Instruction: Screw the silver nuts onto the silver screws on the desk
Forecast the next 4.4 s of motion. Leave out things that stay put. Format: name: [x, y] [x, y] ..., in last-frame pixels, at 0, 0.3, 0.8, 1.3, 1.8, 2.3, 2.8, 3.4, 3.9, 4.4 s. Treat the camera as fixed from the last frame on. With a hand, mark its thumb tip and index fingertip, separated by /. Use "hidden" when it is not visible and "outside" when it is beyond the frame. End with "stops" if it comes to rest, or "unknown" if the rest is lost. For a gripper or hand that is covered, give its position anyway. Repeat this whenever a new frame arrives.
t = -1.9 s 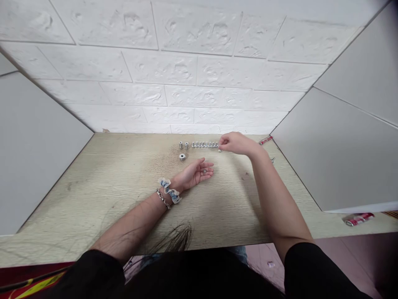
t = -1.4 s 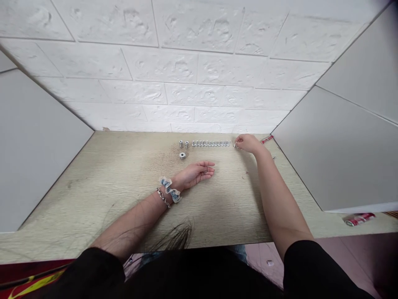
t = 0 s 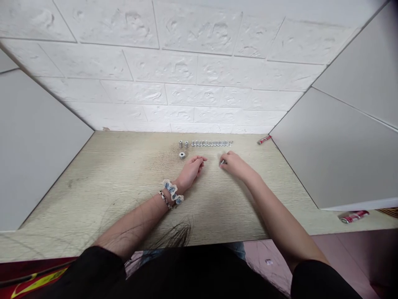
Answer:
bunch of wide-headed silver screws: [223, 162] [197, 177] [203, 180] stops
left hand: [204, 161]/[207, 161] [200, 158]/[202, 158] [205, 161]/[207, 166] [204, 162]/[208, 163] [211, 161]/[212, 159] [211, 161]/[212, 157] [210, 158]/[209, 168] [207, 155]/[205, 168] [208, 155]/[202, 168] [207, 154]/[202, 168]
right hand: [222, 166]/[219, 165] [198, 181]/[195, 177] [202, 175]/[201, 176] [207, 162]/[206, 165] [211, 157]/[210, 158] [210, 155]/[207, 163] [210, 154]/[207, 163] [206, 159]/[207, 166] [206, 162]/[205, 167] [207, 164]/[202, 160]

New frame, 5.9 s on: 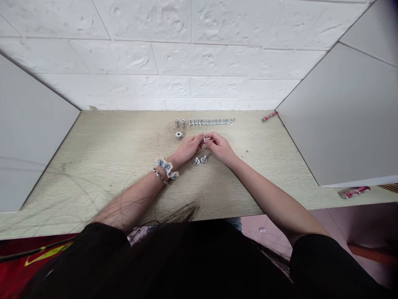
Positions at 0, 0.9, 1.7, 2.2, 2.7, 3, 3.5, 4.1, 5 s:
right hand: [203, 141]/[203, 140] [204, 145]/[204, 137] [204, 141]/[203, 138] [203, 132]/[204, 139] [201, 131]/[203, 142] [199, 137]/[201, 139] [202, 133]/[204, 142] [200, 137]/[202, 137] [199, 138]/[204, 131]

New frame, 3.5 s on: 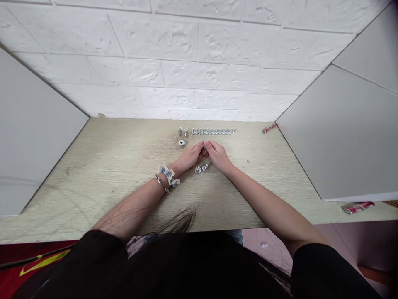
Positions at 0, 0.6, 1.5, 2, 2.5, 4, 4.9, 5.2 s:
right hand: [204, 142]/[206, 151] [203, 147]/[204, 146] [202, 147]/[206, 141] [202, 144]/[204, 152] [204, 143]/[204, 151] [203, 143]/[205, 153] [204, 144]/[205, 149] [204, 142]/[208, 156]

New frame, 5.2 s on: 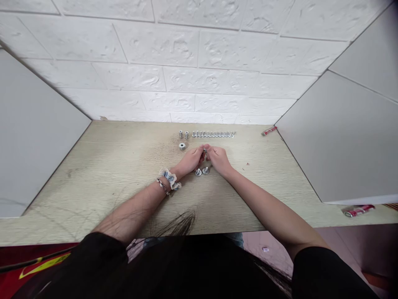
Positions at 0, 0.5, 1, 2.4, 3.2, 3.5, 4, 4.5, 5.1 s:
right hand: [205, 145]/[209, 159] [204, 147]/[206, 151] [203, 151]/[205, 148] [204, 148]/[206, 151] [206, 143]/[209, 158] [204, 147]/[205, 153] [204, 148]/[208, 158] [205, 145]/[207, 159] [204, 146]/[206, 151]

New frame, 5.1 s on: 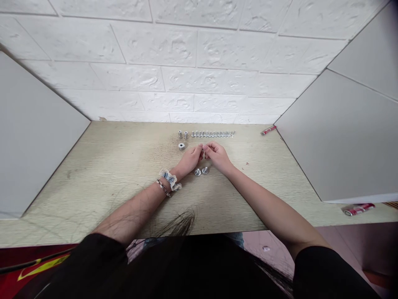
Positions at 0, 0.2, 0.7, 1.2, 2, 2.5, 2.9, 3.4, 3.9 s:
right hand: [203, 146]/[205, 151] [201, 149]/[204, 147] [206, 144]/[208, 153] [203, 145]/[205, 159] [201, 148]/[203, 147] [204, 146]/[208, 155] [207, 142]/[207, 155] [205, 144]/[205, 151] [206, 151]/[203, 148]

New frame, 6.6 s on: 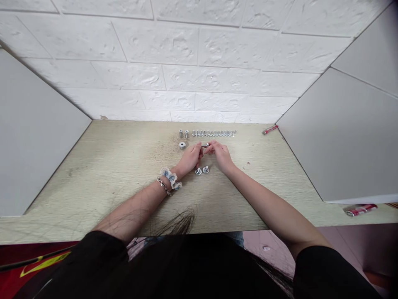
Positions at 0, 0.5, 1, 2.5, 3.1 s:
silver nut: [206, 145] [208, 149] [206, 147] [202, 133] [188, 125]
right hand: [212, 139]/[205, 153] [209, 140]/[206, 150] [204, 143]/[206, 152] [206, 136]/[200, 137] [192, 126]/[185, 126]

